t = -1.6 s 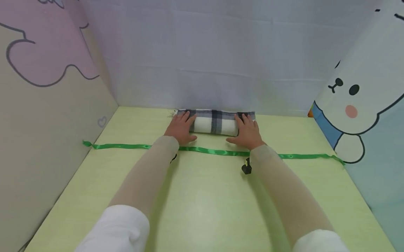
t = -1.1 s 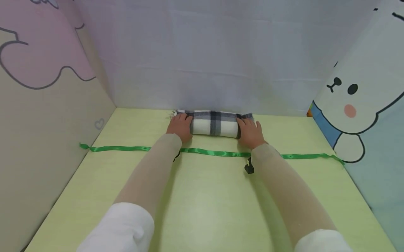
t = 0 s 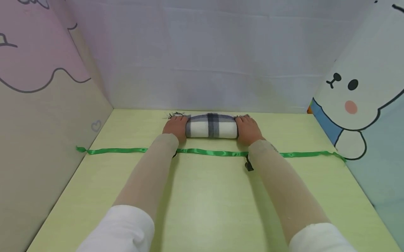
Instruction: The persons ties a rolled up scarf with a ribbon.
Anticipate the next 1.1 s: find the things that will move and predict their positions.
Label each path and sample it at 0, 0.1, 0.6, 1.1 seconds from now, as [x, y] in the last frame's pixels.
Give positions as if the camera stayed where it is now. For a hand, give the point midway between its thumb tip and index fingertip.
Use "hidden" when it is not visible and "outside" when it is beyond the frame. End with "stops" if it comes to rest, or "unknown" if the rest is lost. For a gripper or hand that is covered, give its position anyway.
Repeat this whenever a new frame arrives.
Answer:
left hand: [185, 125] [185, 124] [182, 121] [179, 119]

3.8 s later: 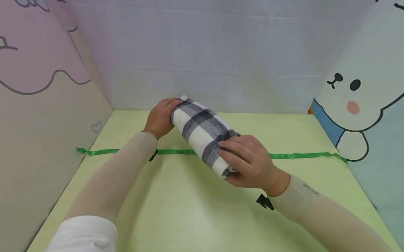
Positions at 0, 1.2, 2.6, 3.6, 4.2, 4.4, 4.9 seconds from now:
rolled plaid scarf: [205, 135] [209, 138] [213, 149] [212, 154] [211, 157] [211, 158] [210, 160]
left hand: [178, 110] [194, 103] [208, 112] [209, 121] [206, 123] [204, 123] [195, 125]
right hand: [219, 160] [203, 181] [200, 191] [199, 195] [198, 200] [196, 200] [204, 175]

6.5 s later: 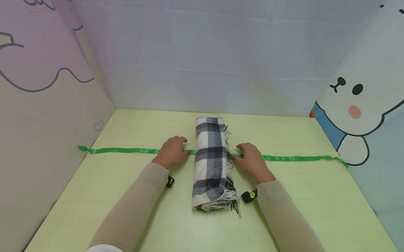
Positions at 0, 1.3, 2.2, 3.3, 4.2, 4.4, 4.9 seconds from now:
left hand: [187, 146] [184, 147] [188, 148] [181, 153] [177, 142] stops
right hand: [234, 151] [241, 150] [238, 151] [238, 160] [241, 151] [240, 147] [233, 140]

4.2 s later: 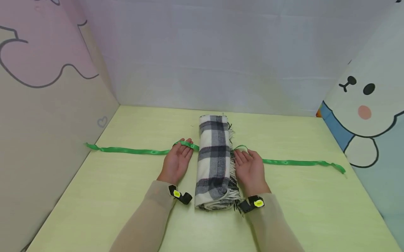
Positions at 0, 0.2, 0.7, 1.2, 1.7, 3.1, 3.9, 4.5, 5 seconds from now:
green satin ribbon: [194, 147] [195, 147] [195, 147] [195, 147] [195, 147] [205, 136] [220, 133] [217, 128] [216, 128]
left hand: [180, 140] [181, 140] [182, 140] [182, 140] [182, 137] [201, 127] [214, 128] [220, 132] [217, 128]
right hand: [245, 151] [244, 147] [237, 139] [241, 140] [245, 136] [228, 133] [215, 135] [215, 136] [217, 133]

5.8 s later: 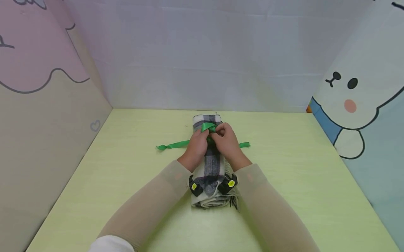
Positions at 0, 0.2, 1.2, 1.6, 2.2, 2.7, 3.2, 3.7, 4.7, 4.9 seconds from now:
green satin ribbon: hidden [209, 128] [211, 140] [211, 140] [210, 142] stops

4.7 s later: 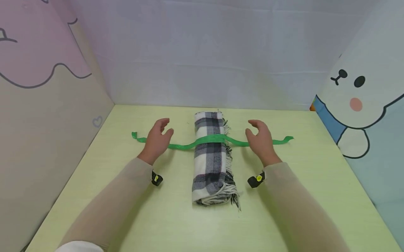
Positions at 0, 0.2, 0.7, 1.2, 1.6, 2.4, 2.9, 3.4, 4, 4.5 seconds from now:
left hand: [169, 123] [185, 129] [195, 145] [185, 142] [182, 143] [145, 143] [125, 141] [109, 142] [116, 151] [133, 138]
right hand: [247, 124] [231, 128] [223, 137] [233, 138] [234, 140] [264, 143] [290, 142] [302, 145] [294, 153] [288, 141]

